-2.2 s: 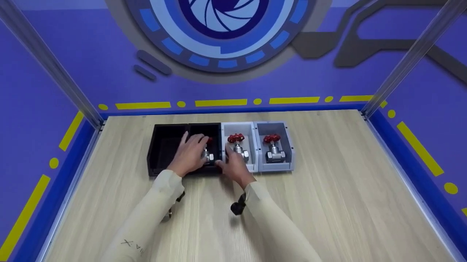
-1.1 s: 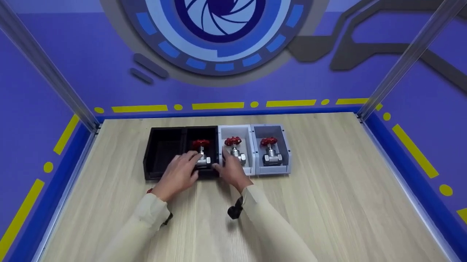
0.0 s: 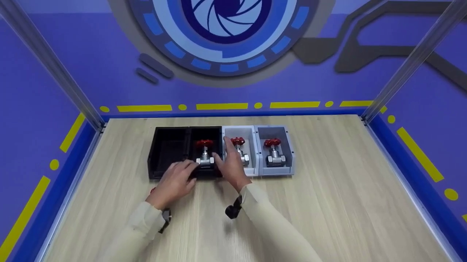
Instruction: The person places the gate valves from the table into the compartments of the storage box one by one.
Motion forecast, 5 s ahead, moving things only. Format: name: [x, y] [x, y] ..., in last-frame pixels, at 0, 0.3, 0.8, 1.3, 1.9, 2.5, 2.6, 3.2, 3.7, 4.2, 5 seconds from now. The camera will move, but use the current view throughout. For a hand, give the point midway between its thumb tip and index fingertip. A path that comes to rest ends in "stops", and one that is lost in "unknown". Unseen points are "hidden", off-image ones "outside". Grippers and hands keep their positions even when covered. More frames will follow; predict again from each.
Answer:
left hand: [200, 173] [198, 175] [192, 179] [187, 184] [183, 192] [180, 197] [180, 198] [176, 201] [172, 206] stops
right hand: [222, 147] [215, 146] [207, 149] [203, 153] [197, 157] [193, 159] stops

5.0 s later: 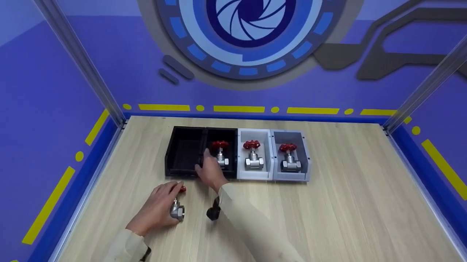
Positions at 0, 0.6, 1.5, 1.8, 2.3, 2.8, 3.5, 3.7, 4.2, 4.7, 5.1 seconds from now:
silver gate valve with red handwheel: [176, 205] [177, 203] [178, 191] [179, 188] [180, 183] [183, 178] [184, 171] [184, 170] [186, 166] [187, 163] [188, 160]
left hand: [184, 203] [184, 201] [184, 189] [184, 186] [185, 182] [188, 177] [190, 171] [190, 170] [192, 167] [193, 165] [192, 161]

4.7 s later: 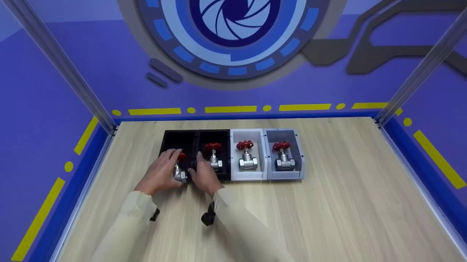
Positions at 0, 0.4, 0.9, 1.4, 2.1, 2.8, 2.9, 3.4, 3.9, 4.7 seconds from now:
silver gate valve with red handwheel: [178, 168] [178, 165] [177, 160] [176, 158] [179, 157] [182, 158] [182, 158] stops
left hand: [185, 169] [185, 165] [184, 160] [183, 157] [186, 157] [187, 158] unknown

